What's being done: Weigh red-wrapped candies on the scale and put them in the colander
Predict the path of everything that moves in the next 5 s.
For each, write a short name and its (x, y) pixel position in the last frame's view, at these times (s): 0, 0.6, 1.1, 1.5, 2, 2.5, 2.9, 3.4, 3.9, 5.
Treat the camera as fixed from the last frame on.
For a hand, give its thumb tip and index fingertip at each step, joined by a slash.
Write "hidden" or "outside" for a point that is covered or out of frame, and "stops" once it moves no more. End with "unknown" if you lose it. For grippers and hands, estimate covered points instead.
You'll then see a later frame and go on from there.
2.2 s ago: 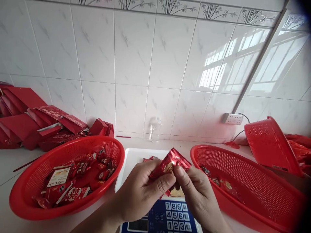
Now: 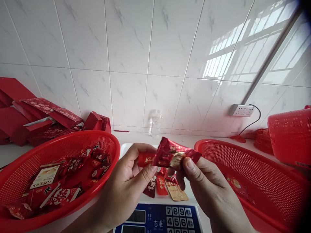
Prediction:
dark red candy packet with gold print: (176, 157) (166, 167) (162, 162) (147, 150) (152, 150) (156, 155) (154, 156) hidden hidden (159, 183)
bright orange-red candy packet: (147, 159) (157, 158) (167, 157) (174, 156) (162, 159) (166, 169) (165, 166) (158, 176) (158, 177) (165, 170)
left hand: (157, 163)/(156, 154) (163, 171)/(173, 160) (155, 160)/(165, 155) (145, 147)/(152, 142) (159, 159)/(161, 159) (165, 169)/(169, 169) (159, 169)/(165, 169) (168, 177)/(168, 190) (180, 199)/(169, 187) (161, 166)/(169, 182)
right hand: (184, 157)/(180, 180) (169, 168)/(162, 187) (169, 166)/(165, 177) (182, 166)/(179, 161) (166, 164)/(169, 155) (167, 170)/(166, 171) (172, 170)/(173, 176) (163, 179)/(166, 187) (166, 175)/(165, 183) (163, 182)/(170, 185)

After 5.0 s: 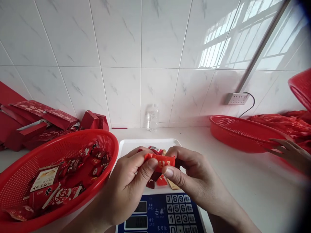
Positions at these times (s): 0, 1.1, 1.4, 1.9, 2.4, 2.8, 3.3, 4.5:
dark red candy packet with gold print: (155, 173) (159, 153) (161, 157) (152, 153) (158, 152) (161, 147) hidden (188, 170)
bright orange-red candy packet: (160, 161) (149, 167) (137, 167) (128, 153) (131, 157) (114, 147) (140, 158) (144, 155)
left hand: (156, 158)/(165, 172) (168, 175)/(167, 146) (154, 161)/(166, 151) (131, 140)/(151, 142) (129, 143)/(151, 141) (118, 133)/(134, 147) (126, 137)/(155, 150) (153, 150)/(154, 154)
right hand: (157, 172)/(166, 174) (156, 168)/(154, 182) (145, 173)/(151, 192) (154, 161)/(159, 175) (155, 155)/(164, 170) (163, 149)/(166, 158) (176, 149)/(173, 157) (197, 137)/(176, 136)

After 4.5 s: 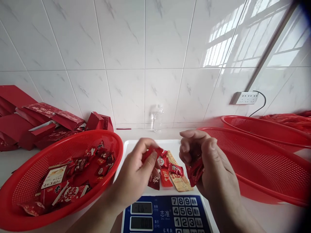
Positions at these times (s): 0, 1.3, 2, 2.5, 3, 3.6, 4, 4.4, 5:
dark red candy packet with gold print: (195, 172) (98, 132) (89, 134) (96, 135) (105, 139) (103, 137) (111, 139) (115, 139) (151, 150)
bright orange-red candy packet: (150, 155) (108, 162) (102, 173) (106, 172) (115, 179) (115, 174) (123, 174) hidden hidden
bunch of maroon and red candies: (160, 172) (157, 162) (175, 139) hidden hidden hidden hidden hidden hidden
long gold snack packet: (179, 177) (179, 177) (179, 177) (179, 177) (164, 164) (172, 160) (177, 158) (192, 150) hidden
small pinkish-red candy: (141, 165) (141, 165) (141, 165) (141, 165) (141, 165) (147, 159) (150, 155) (154, 151) hidden
left hand: (158, 151)/(159, 155) (107, 132)/(121, 135) (101, 137)/(118, 142) (107, 140)/(123, 145) (117, 142)/(134, 146) (116, 143)/(134, 145) (121, 144)/(138, 145) (128, 146)/(141, 147) (159, 160)/(163, 166)
right hand: (204, 138)/(181, 137) (150, 172)/(151, 155) (167, 140)/(173, 133) (200, 147)/(202, 139) (171, 170)/(166, 152) unknown

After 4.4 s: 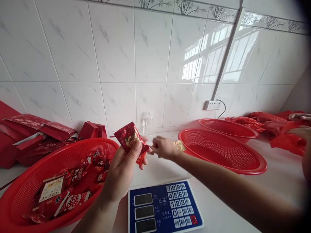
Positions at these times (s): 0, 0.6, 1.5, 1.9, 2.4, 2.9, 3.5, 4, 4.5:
dark red candy packet with gold print: (129, 138) (151, 146) (160, 165) (158, 156) (160, 159) stops
bright orange-red candy packet: hidden hidden (150, 170) (150, 167) (151, 164) (151, 164) (151, 164) hidden hidden
handful of red-wrapped candies: hidden hidden hidden hidden hidden (98, 183) (105, 153) (149, 156) (143, 162)
left hand: (141, 140)/(147, 142) (158, 150)/(161, 157) (146, 163)/(153, 159) (150, 166)/(159, 167) (104, 175)/(100, 176) (99, 197)/(101, 192) (116, 149)/(113, 149) (152, 140)/(152, 144) (144, 154)/(143, 148)
right hand: (148, 147)/(155, 149) (174, 136)/(172, 137) (160, 159)/(156, 156) (164, 164)/(158, 170) (163, 162)/(156, 161) (162, 163)/(156, 162) (162, 162)/(156, 161) (166, 154)/(161, 150) (157, 171)/(155, 171)

